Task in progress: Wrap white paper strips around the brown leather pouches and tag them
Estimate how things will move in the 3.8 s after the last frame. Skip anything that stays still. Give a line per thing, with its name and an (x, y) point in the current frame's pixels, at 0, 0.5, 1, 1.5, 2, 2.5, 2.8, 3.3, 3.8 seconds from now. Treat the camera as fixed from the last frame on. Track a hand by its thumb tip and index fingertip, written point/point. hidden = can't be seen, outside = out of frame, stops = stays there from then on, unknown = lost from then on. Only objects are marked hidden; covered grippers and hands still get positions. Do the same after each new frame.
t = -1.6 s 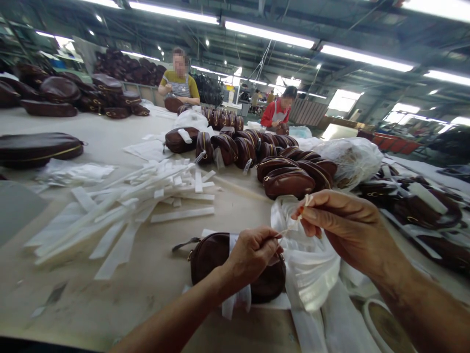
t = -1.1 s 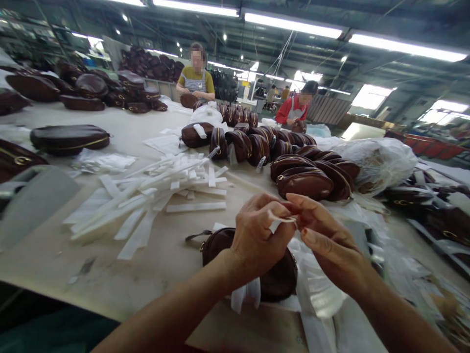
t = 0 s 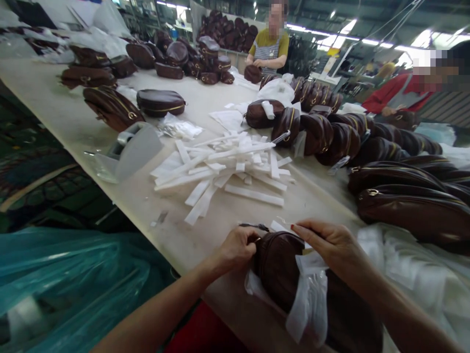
brown leather pouch: (316, 294) (310, 287) (307, 287) (310, 287) (309, 287) stops
small clear plastic wrap piece: (281, 227) (258, 230) (259, 233) (260, 233) (257, 232) (249, 239) (245, 239) stops
left hand: (252, 248)/(267, 246) (249, 238)/(255, 221) (250, 238)/(260, 240) (250, 246)/(257, 242) (252, 242)/(260, 239) (240, 248)/(245, 246) (238, 248)/(241, 242) (237, 248)/(241, 242) (241, 243)/(245, 241)
right hand: (293, 228)/(289, 239) (265, 227)/(271, 242) (262, 231)/(272, 246) (268, 228)/(272, 240) (261, 231)/(266, 243) (261, 234)/(258, 237) (253, 237)/(251, 245) (254, 237)/(250, 243) (254, 237)/(252, 240)

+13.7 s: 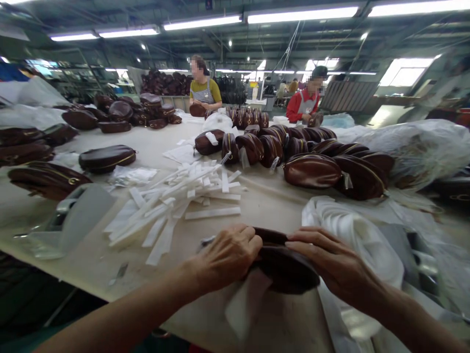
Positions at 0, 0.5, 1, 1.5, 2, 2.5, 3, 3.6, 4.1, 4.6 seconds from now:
brown leather pouch: (268, 263) (254, 256) (254, 253) (258, 254) (256, 257) (247, 261) (238, 258) (242, 265) (245, 262) (246, 260)
narrow white foam strip: (213, 213) (213, 213) (213, 213) (213, 213) (213, 213) (213, 213) (217, 198) (239, 242) (244, 248) (247, 243)
left hand: (259, 250)/(253, 251) (255, 250)/(251, 248) (255, 242)/(246, 238) (256, 242)/(263, 236) (262, 250)/(260, 247) (243, 254)/(248, 249) (238, 257)/(245, 250) (239, 263)/(244, 257) (245, 257)/(249, 248) (252, 247)/(250, 238)
right hand: (300, 254)/(282, 247) (268, 249)/(272, 248) (263, 243)/(270, 232) (263, 244)/(273, 244) (272, 244)/(271, 249) (238, 216)/(234, 215) (238, 207)/(238, 210) (280, 246)/(263, 240) (283, 251)/(267, 245) (272, 257)/(267, 246)

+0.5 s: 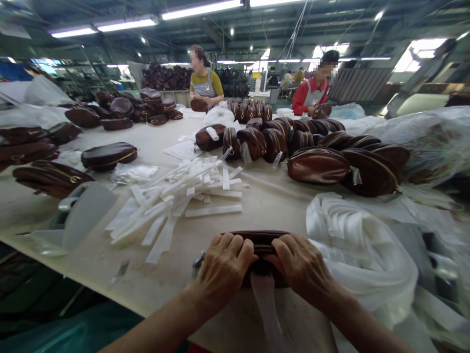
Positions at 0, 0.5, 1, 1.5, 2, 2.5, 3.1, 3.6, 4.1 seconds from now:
brown leather pouch: (253, 259) (254, 255) (258, 257) (256, 260) (246, 265) (236, 262) (241, 269) (244, 266) (245, 264)
narrow white foam strip: (214, 210) (214, 210) (214, 210) (214, 210) (214, 210) (217, 196) (237, 245) (243, 251) (246, 245)
left hand: (255, 252)/(251, 250) (255, 244)/(246, 240) (257, 243)/(264, 237) (262, 253)/(260, 249) (242, 257)/(247, 252) (236, 260)/(244, 252) (238, 266)/(243, 261) (244, 260)/(248, 251) (251, 249)/(249, 240)
right hand: (269, 252)/(273, 250) (263, 245)/(272, 233) (263, 246)/(274, 245) (273, 247)/(272, 251) (239, 214)/(235, 213) (239, 205)/(239, 208) (281, 249)/(263, 243) (284, 255)/(268, 248) (274, 260)/(267, 248)

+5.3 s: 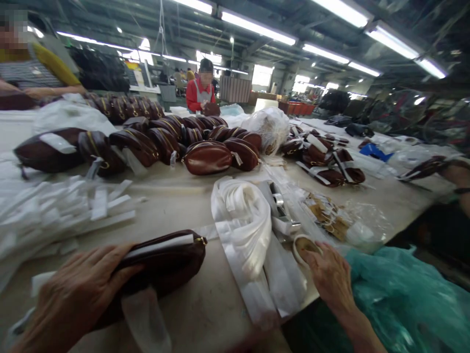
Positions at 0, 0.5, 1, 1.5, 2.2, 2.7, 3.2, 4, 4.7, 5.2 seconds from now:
brown leather pouch: (136, 277) (126, 283) (121, 283) (118, 283) (169, 312) (158, 343) (149, 279) (172, 263) stops
narrow white foam strip: (125, 257) (123, 265) (117, 264) (115, 264) (130, 282) (144, 299) (119, 222) hidden hidden hidden
wide white paper wrap: (147, 320) (147, 320) (147, 320) (147, 320) (140, 254) (156, 320) (155, 307) (190, 253) (193, 257) (195, 261)
piece of clear tape: hidden hidden hidden (254, 171) hidden hidden hidden (163, 352) (159, 223) (159, 223)
left hand: (124, 271)/(135, 250) (130, 270)/(131, 253) (127, 268)/(129, 252) (123, 267)/(129, 252) (153, 315)/(155, 257) (117, 312)/(136, 286) (102, 251)/(116, 245) (166, 233)/(154, 242) (166, 233)/(159, 239) (168, 236)/(165, 240)
right hand: (306, 254)/(306, 253) (237, 221)/(234, 219) (248, 189)/(249, 187) (251, 180)/(248, 181) (127, 224)/(155, 238) unknown

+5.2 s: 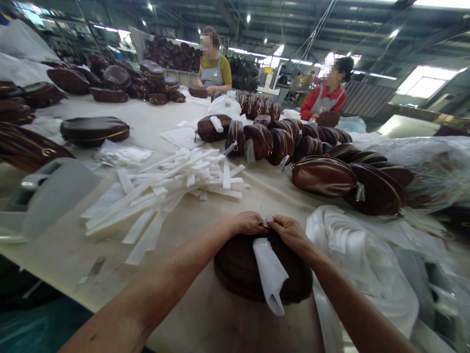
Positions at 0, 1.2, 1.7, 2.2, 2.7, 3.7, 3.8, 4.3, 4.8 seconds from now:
brown leather pouch: (263, 265) (264, 274) stops
wide white paper wrap: (270, 270) (264, 281) (260, 286) (259, 283) (257, 281) (259, 277) (260, 279) (259, 279) (259, 284)
piece of clear tape: (264, 218) (263, 219) (268, 224) (268, 225) (267, 225) (266, 261) (267, 262) (264, 268) (264, 275)
left hand: (267, 234)/(260, 233) (266, 239)/(263, 234) (268, 239)/(259, 236) (268, 239)/(259, 237) (264, 232)/(259, 236) (257, 261)/(258, 272) (256, 263)/(257, 274) (256, 282)/(256, 286) (253, 305)/(266, 289)
right hand: (267, 223)/(270, 233) (264, 222)/(268, 232) (280, 309)/(254, 270) (268, 297)/(254, 283) (267, 297)/(254, 286) (266, 296)/(254, 287) (269, 296)/(256, 285) (269, 293)/(265, 274) (267, 302)/(261, 283)

